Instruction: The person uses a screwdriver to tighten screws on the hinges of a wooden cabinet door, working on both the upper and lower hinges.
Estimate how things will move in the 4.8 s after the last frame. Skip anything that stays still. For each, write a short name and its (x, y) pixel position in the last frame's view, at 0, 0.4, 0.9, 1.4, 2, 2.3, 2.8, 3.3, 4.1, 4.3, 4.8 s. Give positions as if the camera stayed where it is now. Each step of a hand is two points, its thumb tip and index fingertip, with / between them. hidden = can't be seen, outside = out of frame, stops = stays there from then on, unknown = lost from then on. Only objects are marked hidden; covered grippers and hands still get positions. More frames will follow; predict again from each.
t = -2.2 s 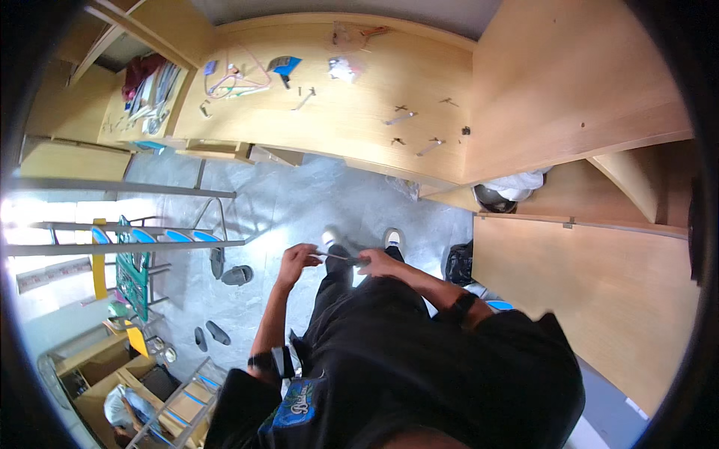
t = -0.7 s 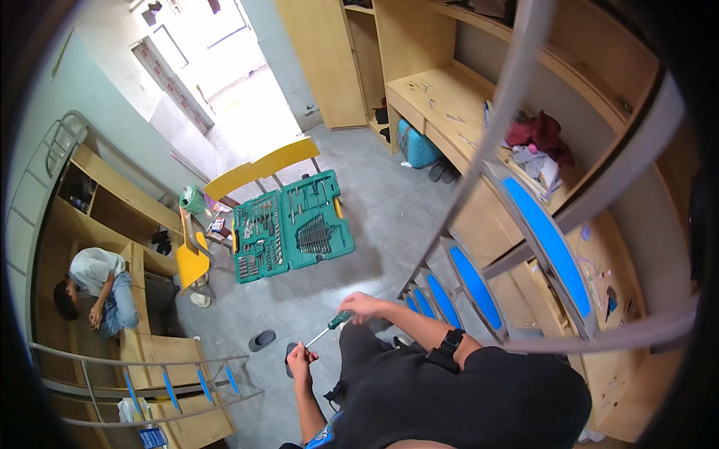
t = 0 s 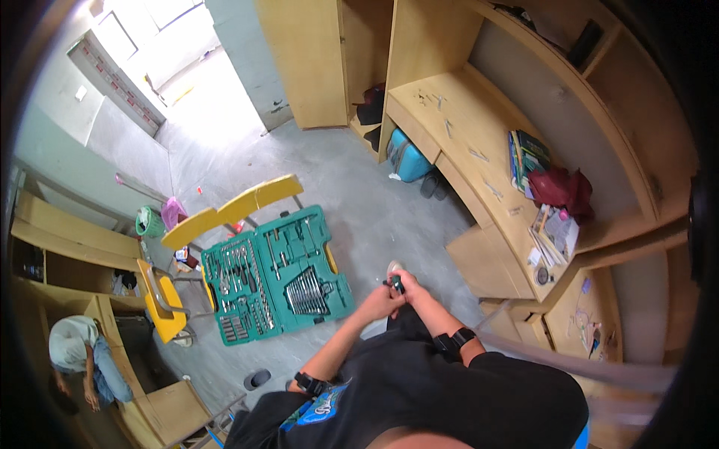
green-handled screwdriver: (397, 284) (403, 228) (375, 170) (352, 95) (351, 60) (348, 59) (362, 62) (368, 78) (373, 73) stops
left hand: (406, 297)/(394, 310) (401, 218)/(399, 233) (348, 154)/(352, 163) (335, 82)/(331, 86) (353, 44)/(347, 48) (367, 45)/(362, 52) (388, 67)/(385, 71) (387, 87)/(384, 93) (390, 82)/(392, 86) stops
right hand: (393, 272)/(391, 276) (404, 227)/(403, 231) (381, 174)/(384, 185) (359, 100)/(361, 109) (344, 68)/(346, 76) (340, 59)/(332, 68) (355, 56)/(351, 59) (363, 68)/(359, 70) (371, 68)/(368, 68) (371, 70)/(367, 70) (375, 67)/(372, 66)

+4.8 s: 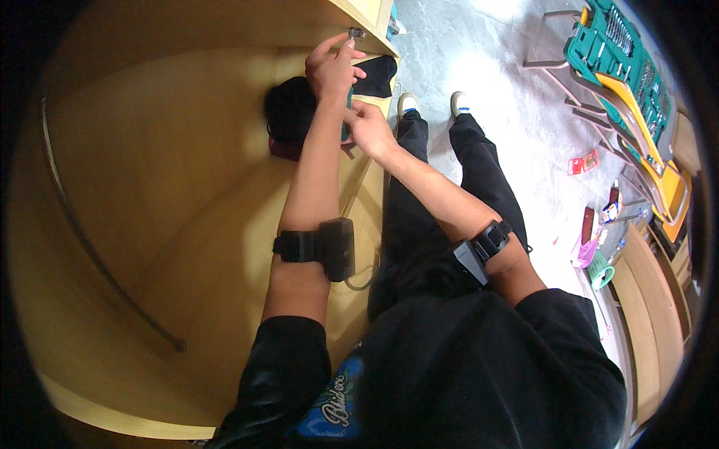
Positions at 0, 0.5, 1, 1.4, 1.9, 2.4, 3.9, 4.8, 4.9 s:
green-handled screwdriver: (349, 97) (352, 96) (358, 94) (349, 96) (348, 97) (355, 47) (348, 102) (376, 132) (354, 154)
left hand: (353, 44)/(350, 40) (356, 42)/(350, 38) (361, 40)/(356, 44) (356, 45)/(352, 48) (360, 46)/(358, 55) (360, 56)/(356, 60) (352, 46)/(361, 71) (359, 151)/(361, 149) (386, 214)/(386, 209)
right hand: (338, 107)/(337, 119) (342, 109)/(338, 119) (349, 111)/(352, 115) (338, 122)/(333, 115) (339, 120)/(337, 112) (340, 119)/(343, 120) (333, 121)/(335, 123) (399, 149)/(392, 149) (376, 169)/(357, 162)

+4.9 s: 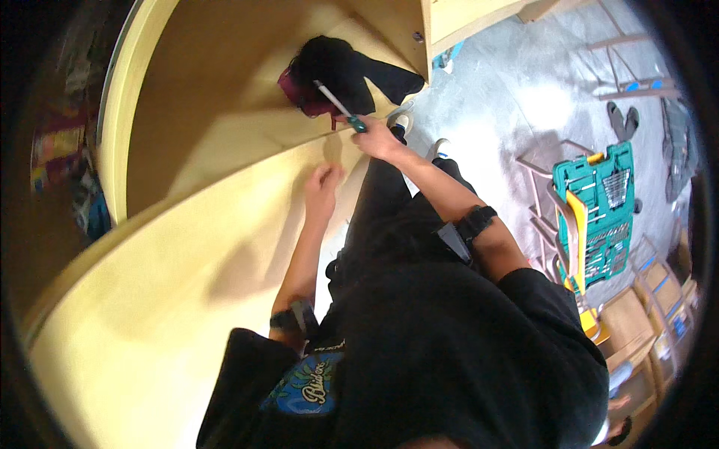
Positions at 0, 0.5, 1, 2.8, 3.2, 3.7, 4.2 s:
green-handled screwdriver: (347, 113) (302, 137) (299, 127) (334, 163) (321, 199) (305, 219) (307, 215)
wooden cabinet door: (180, 286) (206, 278) (164, 306) (190, 352) (178, 371) (201, 339) (201, 332)
left hand: (337, 167)/(339, 165) (304, 302)/(295, 302) (296, 296)/(294, 291) (318, 319)/(319, 313) (310, 341)/(312, 334) (298, 342)/(300, 333) (301, 338)/(302, 328)
right hand: (353, 134)/(344, 121) (312, 156)/(307, 134) (298, 147)/(292, 132) (336, 175)/(331, 153) (330, 209)/(326, 178) (316, 230)/(308, 201) (316, 229)/(309, 197)

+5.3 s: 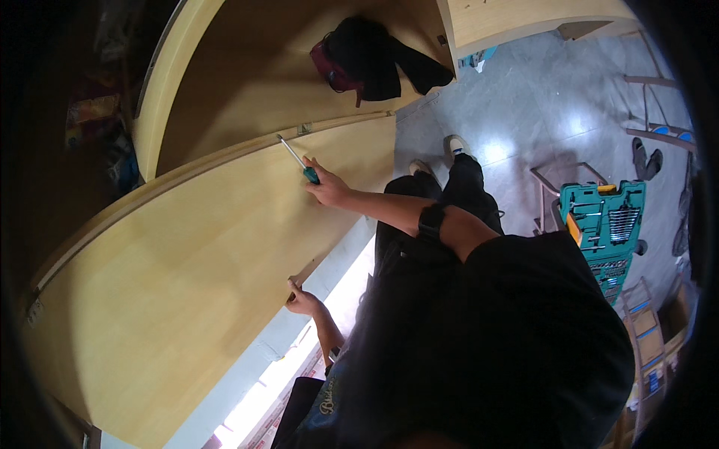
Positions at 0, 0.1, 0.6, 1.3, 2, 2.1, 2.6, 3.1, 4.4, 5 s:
green-handled screwdriver: (303, 166) (304, 168) (305, 167) (310, 163) (401, 112) (403, 103) (417, 81) (410, 74) (403, 73) (436, 42)
wooden cabinet door: (202, 264) (206, 263) (206, 267) (196, 265) (352, 148) stops
left hand: (290, 281)/(288, 283) (293, 282)/(292, 284) (298, 286)/(296, 290) (282, 275)/(274, 278) (381, 112)/(383, 114) (404, 76)/(410, 83) (444, 44)/(443, 47) (442, 42)/(442, 47) (437, 44)/(432, 51) (436, 42)/(429, 49)
right hand: (309, 186)/(309, 161) (308, 186)/(309, 158) (305, 187)/(308, 160) (309, 183)/(314, 159) (387, 120)/(390, 122) (393, 111)/(391, 115) (411, 73)/(403, 76) (405, 66)/(398, 72) (385, 71)/(389, 68) (374, 74)/(382, 65)

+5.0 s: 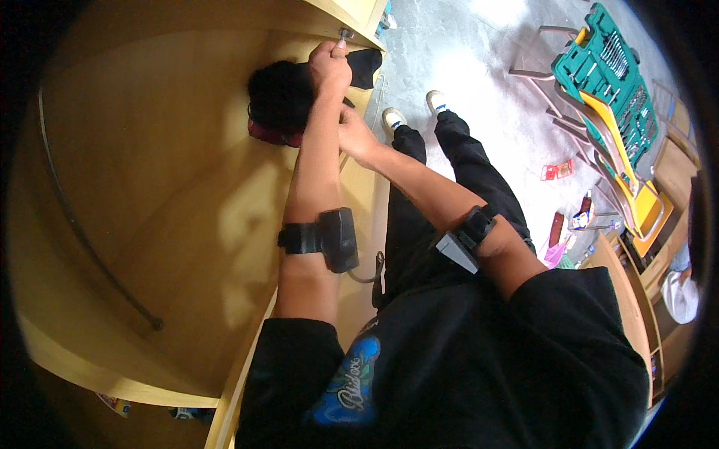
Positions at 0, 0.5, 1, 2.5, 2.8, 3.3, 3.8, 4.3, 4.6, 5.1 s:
green-handled screwdriver: (342, 43) (339, 45) (340, 45) (330, 91) (343, 43) (337, 45) (337, 46) (335, 46) (332, 105) (338, 47)
left hand: (341, 42)/(342, 54) (340, 44)/(343, 64) (336, 46)/(342, 70) (341, 49)/(346, 63) (338, 42)/(345, 60) (342, 45)/(341, 65) (335, 47)/(341, 75) (326, 50)/(324, 78) (335, 48)/(342, 77) (332, 47)/(335, 70)
right hand: (317, 124)/(316, 108) (313, 119)/(318, 111) (312, 116)/(320, 111) (315, 119)/(320, 110) (318, 115)/(325, 117) (314, 120)/(319, 117) (317, 121)/(326, 118) (315, 125)/(319, 117) (320, 123)/(323, 120) (316, 125)/(322, 122)

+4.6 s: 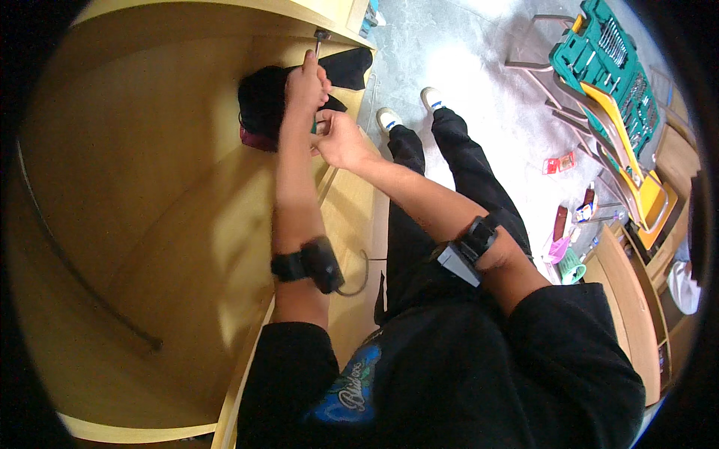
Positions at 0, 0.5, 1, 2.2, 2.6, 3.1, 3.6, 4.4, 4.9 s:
green-handled screwdriver: (316, 112) (318, 50) (319, 109) (315, 52) (319, 50) (319, 123) (322, 121) (331, 136) (336, 145)
small metal door catch: (322, 35) (322, 35) (322, 35) (322, 35) (322, 35) (322, 35) (322, 35) (323, 36) (329, 14)
left hand: (316, 51)/(325, 81) (312, 50)/(318, 74) (316, 45)/(327, 77) (310, 61)/(318, 77) (317, 57)/(327, 75) (317, 51)/(327, 71) (324, 41)/(320, 44) (318, 38)/(316, 42) (328, 57)/(329, 64)
right hand: (304, 133)/(308, 128) (301, 135)/(307, 131) (305, 133)/(309, 134) (303, 141)/(302, 136) (304, 143)/(302, 133) (309, 136)/(305, 131) (311, 138)/(304, 133) (293, 137)/(295, 132) (323, 155)/(326, 149)

